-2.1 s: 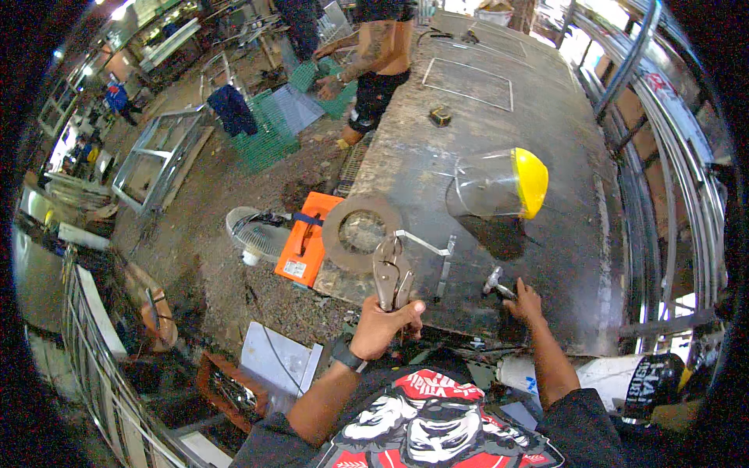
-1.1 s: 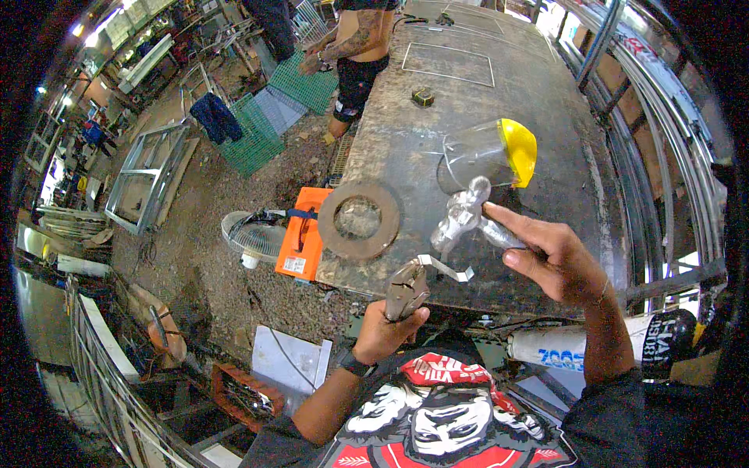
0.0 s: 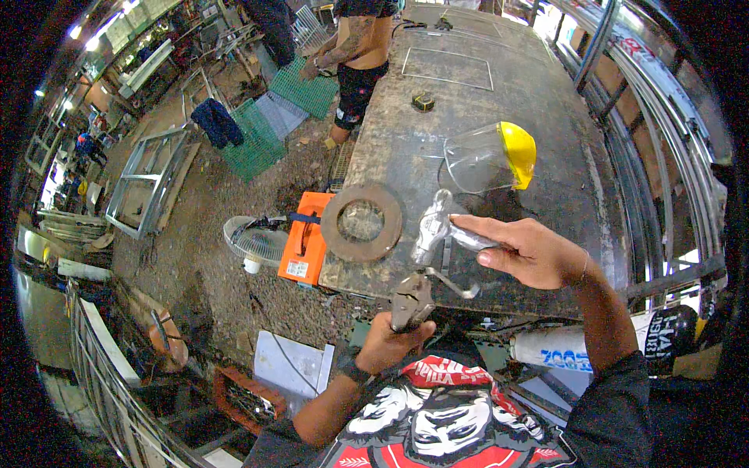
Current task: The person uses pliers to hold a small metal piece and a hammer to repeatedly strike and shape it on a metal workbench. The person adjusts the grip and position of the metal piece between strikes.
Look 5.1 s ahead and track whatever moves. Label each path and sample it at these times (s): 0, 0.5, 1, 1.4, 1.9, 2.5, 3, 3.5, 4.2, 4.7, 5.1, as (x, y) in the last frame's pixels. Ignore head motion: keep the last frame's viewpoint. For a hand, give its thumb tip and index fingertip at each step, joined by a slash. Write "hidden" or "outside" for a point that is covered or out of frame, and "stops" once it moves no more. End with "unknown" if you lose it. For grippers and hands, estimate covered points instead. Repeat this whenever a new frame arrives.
steel ball-peen hammer: (459, 233) (480, 188) (476, 192) (452, 233) (499, 190) (498, 258) (505, 267) stops
metal locking pliers: (411, 305) (406, 299) (403, 297) (409, 303) (394, 293) (398, 289) (415, 291) (410, 306) (444, 322) (495, 302) (488, 288)
small bent metal strip: (452, 284) (442, 273) (436, 269) (447, 281) (427, 263) (425, 256) (415, 261) (426, 287) (423, 288) (417, 271) (410, 251)
left hand: (431, 324)/(425, 328) (428, 322)/(426, 325) (426, 320)/(424, 325) (431, 320)/(426, 324) (422, 314)/(418, 320) (428, 310)/(422, 314) (429, 298)/(430, 309) (422, 317)/(416, 315) (410, 308)/(406, 300) (427, 291)/(430, 281) (400, 245)/(412, 241)
right hand: (484, 252)/(460, 208) (500, 220)/(484, 168) (496, 227)/(481, 180) (481, 253)/(457, 209) (508, 217)/(506, 181) (504, 276)/(506, 257) (420, 325)/(418, 318) (412, 344)/(419, 336) (439, 332)/(449, 325) (511, 290)/(463, 297) (498, 302)/(464, 274)

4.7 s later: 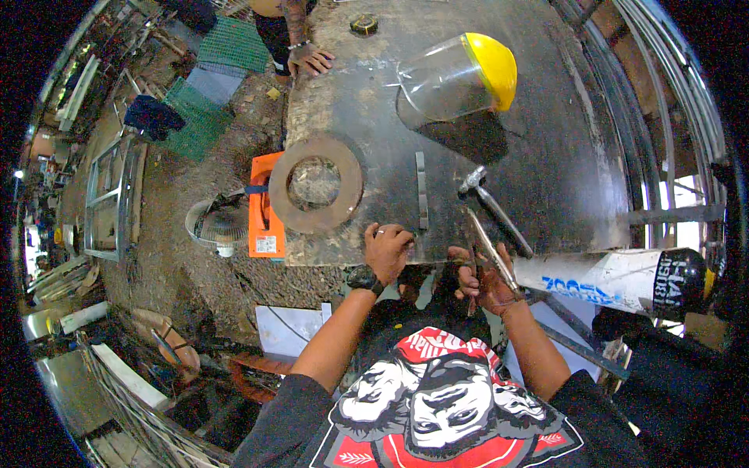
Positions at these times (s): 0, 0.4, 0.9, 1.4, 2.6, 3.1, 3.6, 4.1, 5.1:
steel ball-peen hammer: (494, 209) (494, 209) (494, 209) (494, 209) (494, 209) (494, 209) (494, 209) (494, 209) (483, 194)
metal locking pliers: (488, 255) (479, 255) (448, 255) (438, 266) (445, 268) (443, 268) (431, 279) (430, 256) (354, 276)
small bent metal strip: (388, 238) (369, 228) (366, 234) (370, 238) (378, 257) (380, 256) (379, 259) (414, 187) (378, 234)
left hand: (407, 247)/(409, 234) (356, 223)/(371, 212) (356, 223)/(367, 204) (356, 228)/(368, 210) (377, 237)/(394, 225) (374, 241)/(391, 228) (374, 240)/(390, 224) (410, 310)/(409, 255) (389, 290)/(383, 297)
right hand: (507, 241)/(450, 252) (493, 278)/(446, 236) (448, 302)/(425, 244) (444, 305)/(421, 233) (454, 323)/(428, 298) (450, 325)/(425, 299) (432, 331)/(425, 317) (397, 279)/(429, 217) (487, 213)/(494, 204)

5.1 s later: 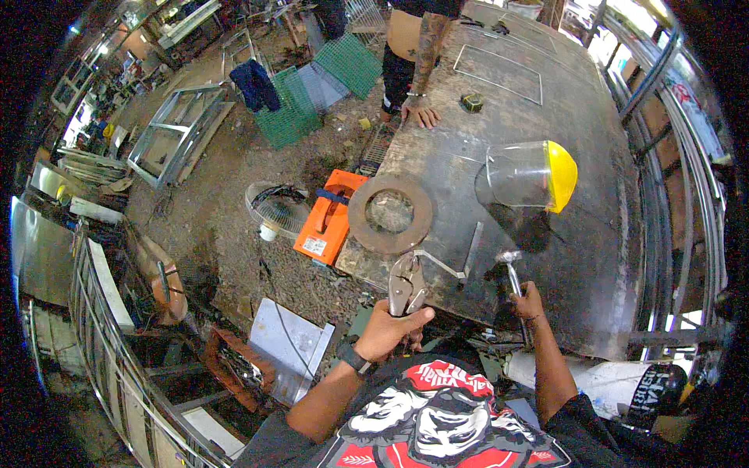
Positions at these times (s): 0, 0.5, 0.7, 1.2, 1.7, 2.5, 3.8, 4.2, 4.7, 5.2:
steel ball-peen hammer: (514, 278) (529, 228) (506, 235) (484, 246) (486, 246) (478, 252) (486, 236) (485, 244) (480, 246) (534, 182)
metal locking pliers: (407, 290) (417, 300) (418, 301) (421, 305) (421, 307) (417, 303) (419, 301) (422, 302) (419, 299) (418, 295)
small bent metal strip: (441, 264) (458, 283) (460, 284) (465, 290) (463, 294) (454, 288) (459, 285) (462, 286) (460, 283) (458, 278)
left hand: (431, 311)/(421, 317) (438, 321)/(426, 325) (438, 324)/(427, 328) (439, 333)/(430, 335) (437, 329)/(425, 335) (438, 326)/(425, 331) (440, 326)/(430, 329) (441, 326)/(433, 329) (441, 323)/(432, 327) (439, 322)/(432, 321)
right hand: (512, 295)/(520, 289) (529, 260)/(525, 238) (515, 260)/(514, 248) (502, 258)/(488, 238) (503, 261)/(491, 234) (491, 262)/(476, 237) (501, 252)/(487, 229) (487, 270)/(487, 257) (497, 265)/(484, 233) (529, 225)/(523, 187)

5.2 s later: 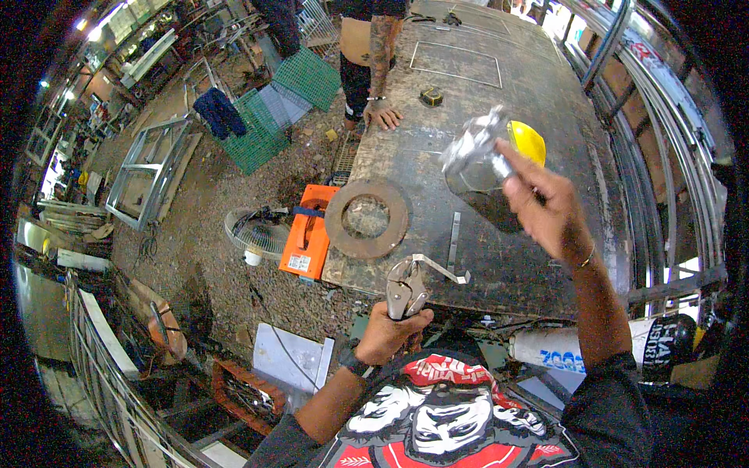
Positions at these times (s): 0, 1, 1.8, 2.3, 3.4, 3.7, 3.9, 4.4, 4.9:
steel ball-peen hammer: (497, 161) (462, 214) (454, 215) (474, 190) (472, 197) (484, 171) (446, 230) (502, 215) (515, 265)
metal locking pliers: (405, 292) (396, 285) (403, 287) (408, 289) (403, 288) (402, 290) (402, 289) (396, 286) (439, 280)
small bent metal strip: (441, 269) (430, 260) (436, 257) (441, 260) (435, 263) (434, 265) (436, 272) (423, 261) (441, 257)
left hand: (430, 315)/(423, 316) (425, 305)/(420, 308) (432, 305)/(425, 309) (434, 308)/(429, 312) (430, 307)/(425, 313) (429, 311)/(423, 316) (431, 311)/(424, 316) (425, 304)/(419, 310) (451, 288)/(447, 299)
right hand: (498, 203)/(486, 168) (475, 236)/(463, 205) (473, 238)/(457, 204) (486, 221)/(471, 187) (486, 218)/(475, 190) (497, 195)/(487, 165) (471, 238)/(456, 207) (502, 231)/(503, 203) (517, 278)/(516, 257)

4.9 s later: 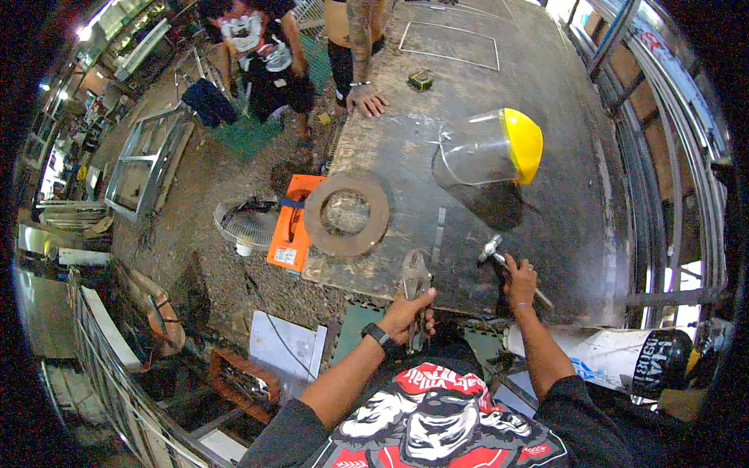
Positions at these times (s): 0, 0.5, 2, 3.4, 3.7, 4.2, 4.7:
metal locking pliers: (415, 285) (443, 277) (507, 241) stops
small bent metal strip: (423, 257) (450, 250) (375, 281) (327, 271) stops
left hand: (432, 291)/(428, 302) (456, 277)/(453, 286) (367, 288)/(359, 284) (321, 280)/(311, 273) stops
right hand: (508, 276)/(508, 255) (451, 313)/(456, 306) (388, 266)/(385, 264) (344, 273)/(340, 264) stops

